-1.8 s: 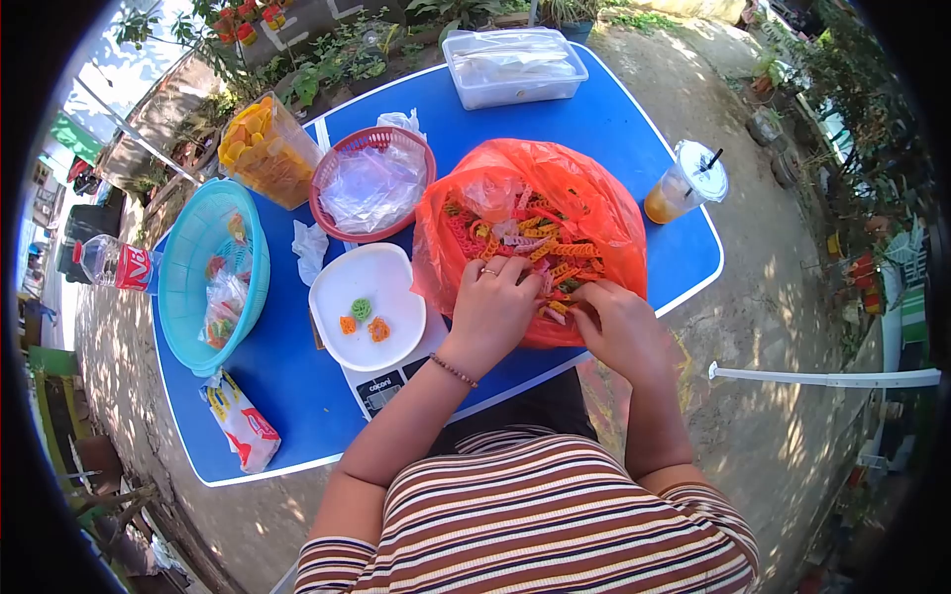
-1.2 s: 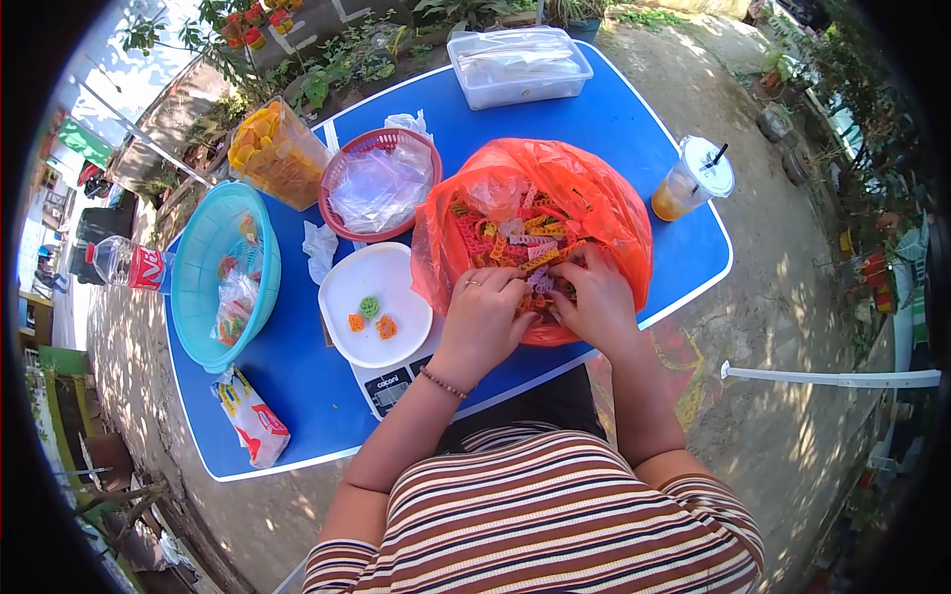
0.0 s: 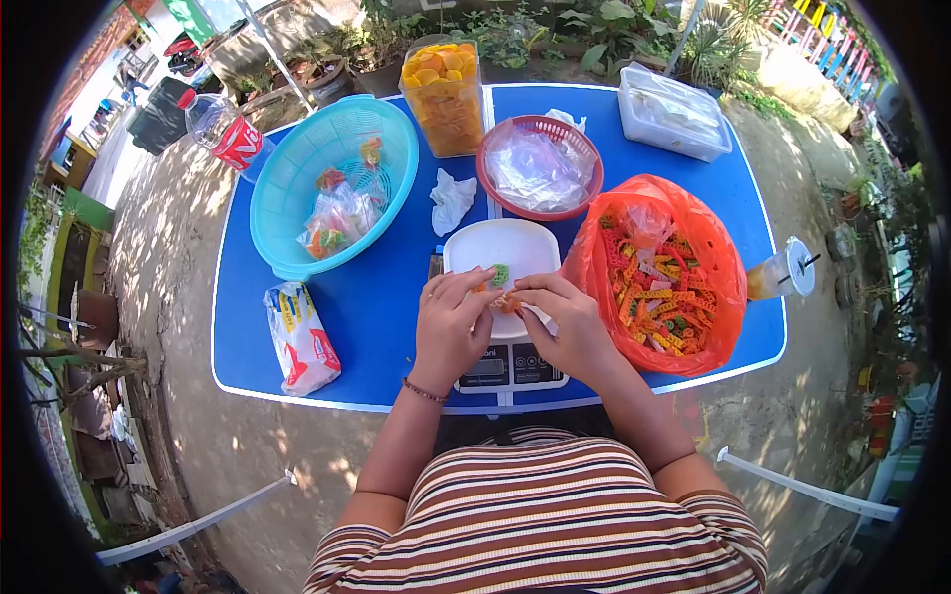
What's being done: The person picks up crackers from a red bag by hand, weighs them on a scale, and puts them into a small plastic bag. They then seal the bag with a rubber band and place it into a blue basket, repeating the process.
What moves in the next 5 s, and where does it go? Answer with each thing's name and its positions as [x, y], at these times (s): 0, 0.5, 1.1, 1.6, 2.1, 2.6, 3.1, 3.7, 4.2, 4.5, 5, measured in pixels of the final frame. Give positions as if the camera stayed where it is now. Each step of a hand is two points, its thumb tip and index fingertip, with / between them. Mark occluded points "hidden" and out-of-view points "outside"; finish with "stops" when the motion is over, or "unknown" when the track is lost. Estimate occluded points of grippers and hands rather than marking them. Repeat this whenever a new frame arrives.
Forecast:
pale lattice cracker: [504, 301] [493, 301] [493, 301] [493, 301] [493, 301] [493, 301] [493, 301] [493, 301] [490, 299] [486, 310] hidden
small clear plastic bag: hidden hidden [539, 189] [497, 233] [514, 332] [504, 385] [510, 390] [507, 391] [474, 342] [467, 343] [477, 340]
left hand: [485, 303]/[499, 292] [502, 235]/[511, 201] [525, 239]/[528, 214] [464, 211]/[505, 208] [513, 339]/[511, 323] [534, 399]/[538, 359] [539, 413]/[545, 372] [530, 405]/[538, 388] [488, 365]/[465, 324] [489, 354]/[461, 323] [498, 354]/[471, 319]
right hand: [523, 314]/[514, 297] [522, 218]/[514, 189] [552, 182]/[546, 173] [522, 263]/[518, 247] [550, 346]/[537, 333] [550, 393]/[523, 396] [538, 393]/[526, 386] [534, 399]/[518, 386] [496, 309]/[498, 295] [493, 316]/[498, 303] [503, 322]/[491, 308]

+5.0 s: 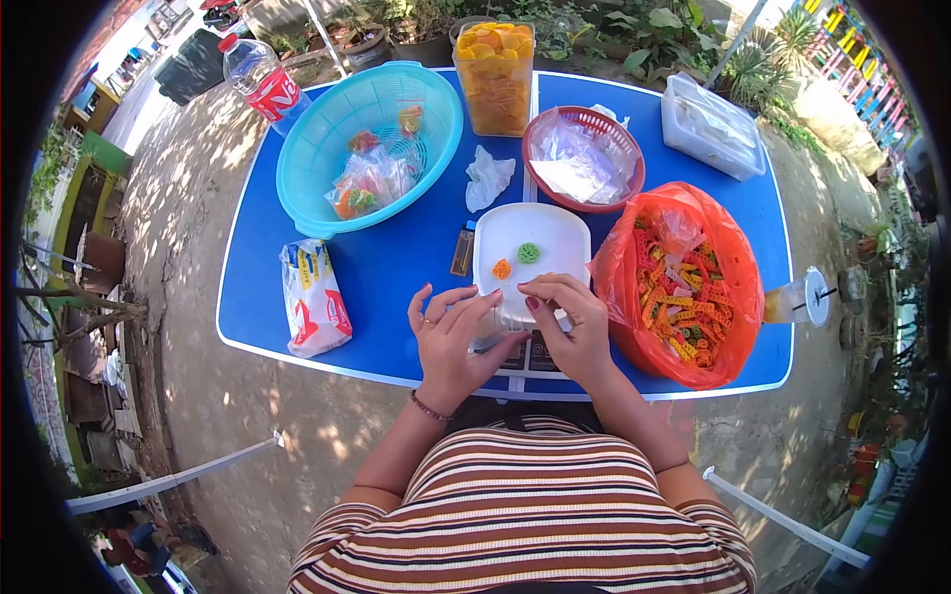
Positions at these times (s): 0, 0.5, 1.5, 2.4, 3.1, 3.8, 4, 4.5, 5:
green round cracker: [528, 254] [528, 254] [528, 254] [513, 308] [487, 327] hidden hidden hidden hidden
small clear plastic bag: [502, 321] [484, 316] [508, 314] [501, 315] [485, 323] [506, 329] [507, 328] [524, 331] [531, 333]
left hand: [520, 337]/[500, 298] [517, 333]/[489, 291] [529, 328]/[504, 288] [521, 329]/[503, 288] [451, 308]/[505, 285] [533, 339]/[510, 301] [535, 339]/[514, 298] [504, 324]/[505, 320] [524, 326]/[518, 325]
right hand: [531, 306]/[521, 289] [523, 292]/[514, 275] [532, 298]/[530, 285] [527, 314]/[521, 294] [551, 296]/[550, 282] [533, 330]/[531, 321] [544, 323]/[540, 317] [548, 329]/[554, 328] [544, 331]/[550, 328]

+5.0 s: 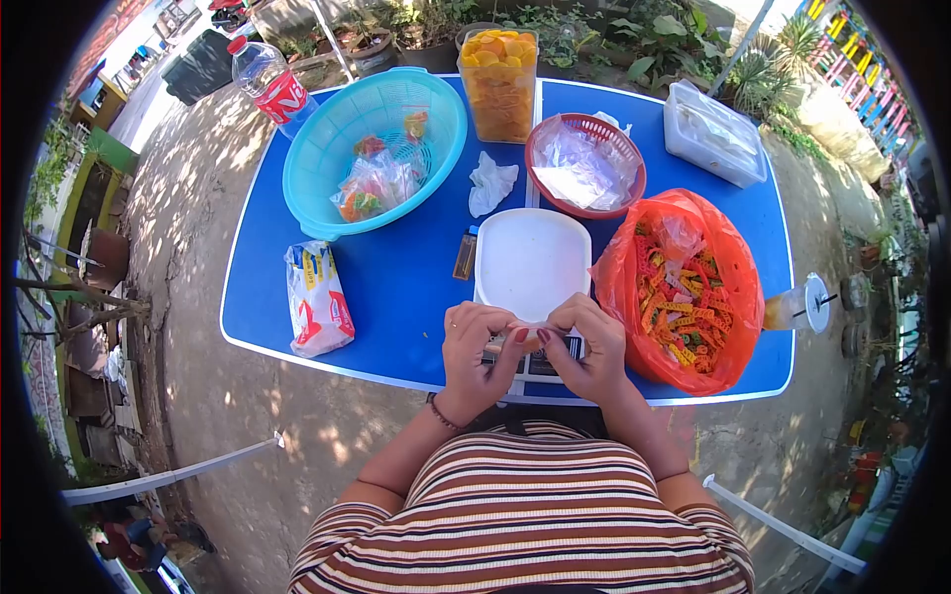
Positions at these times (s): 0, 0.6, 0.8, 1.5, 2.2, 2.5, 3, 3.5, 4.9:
small clear plastic bag: [530, 336] [534, 339] [527, 332] [414, 205] hidden hidden hidden hidden hidden
left hand: [523, 329]/[518, 327] [527, 339]/[525, 338] [525, 339]/[522, 318] [387, 231]/[381, 218] [444, 205]/[435, 173] [625, 293]/[652, 260] [664, 355]/[666, 344] [652, 335]/[662, 300] [642, 332]/[658, 310]
right hand: [543, 334]/[549, 331] [545, 339]/[547, 336] [550, 333]/[553, 329] [446, 222]/[435, 204] [483, 235]/[468, 207] [649, 294]/[651, 277] [697, 354]/[700, 335] [700, 340]/[700, 316] [702, 321]/[699, 302]

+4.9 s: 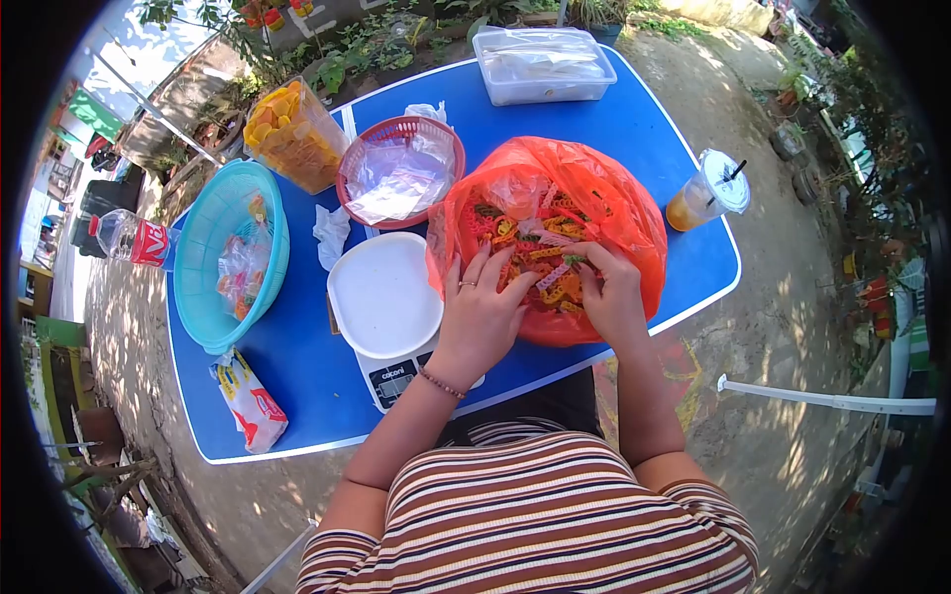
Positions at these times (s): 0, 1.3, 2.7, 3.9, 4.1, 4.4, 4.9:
green round cracker: [571, 261] hidden [394, 288] stops
orange oval cracker: hidden [538, 263] [371, 292] stops
orange ridged cracker: hidden [510, 267] [378, 315] stops
left hand: [522, 308]/[527, 278] [500, 267]/[503, 255] [518, 259]/[523, 238] [513, 270]/[515, 258] [515, 271]/[516, 260] [534, 282]/[536, 270] [549, 275]/[561, 258]
right hand: [586, 265]/[570, 249] [537, 280]/[535, 265] [547, 275]/[536, 251] [548, 264]/[542, 244] [562, 253]/[562, 236] [571, 266]/[566, 259] [606, 209]/[603, 185]

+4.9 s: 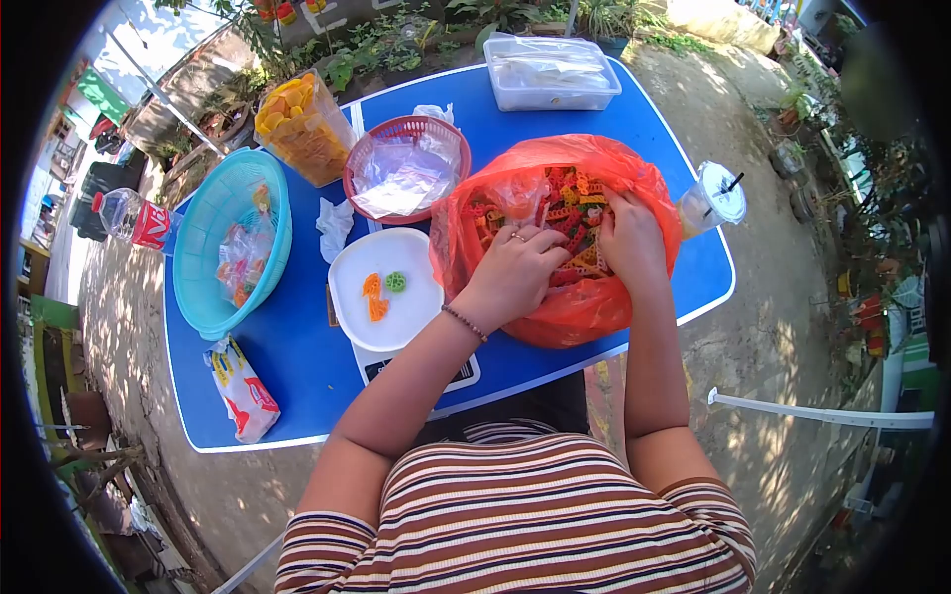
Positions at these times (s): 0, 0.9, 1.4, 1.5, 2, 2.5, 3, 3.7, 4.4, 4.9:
red round cracker: hidden hidden hidden hidden hidden hidden hidden hidden [527, 255] [395, 307]
left hand: [548, 276]/[560, 261] [548, 275]/[540, 266] [550, 271]/[549, 226] [551, 271]/[542, 220] [547, 281]/[549, 251] [543, 286]/[536, 252] [548, 289]/[542, 250] [541, 277]/[533, 244] [530, 257]/[534, 242] [391, 308]/[387, 295]
right hand: [605, 215]/[604, 192] [593, 253]/[591, 245] [602, 253]/[593, 240] [605, 247]/[594, 227] [599, 247]/[592, 235] [592, 262]/[583, 257] [570, 229]/[560, 216] [558, 245]/[564, 239] [575, 254]/[580, 252] [429, 309]/[412, 297]

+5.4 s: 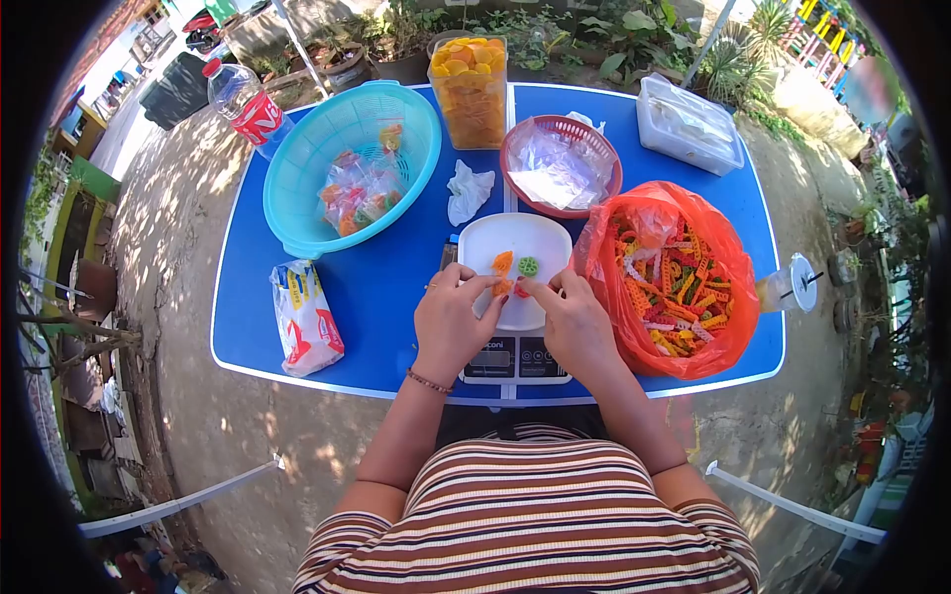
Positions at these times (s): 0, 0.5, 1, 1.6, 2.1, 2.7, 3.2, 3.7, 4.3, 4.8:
red round cracker: [522, 290] [523, 288] [524, 287] [524, 287] [524, 287] [524, 287] [524, 287] [524, 288] [534, 307] [499, 305]
small clear plastic bag: hidden hidden hidden hidden [522, 218] [501, 290] [506, 355] [476, 328] [489, 307] [496, 310]
left hand: [497, 299]/[496, 281] [583, 298]/[586, 274] [623, 298]/[632, 274] [525, 240]/[536, 193] [487, 198]/[537, 222] [517, 293]/[507, 289] [520, 380]/[526, 349] [499, 339]/[480, 298] [508, 318]/[486, 285] [511, 324]/[490, 289]
right hand: [551, 310]/[529, 286] [613, 296]/[608, 277] [655, 292]/[654, 272] [570, 231]/[559, 212] [553, 271]/[533, 256] [550, 292]/[530, 281] [530, 364]/[515, 350] [525, 297]/[530, 282] [539, 308]/[533, 295] [521, 300]/[515, 284]

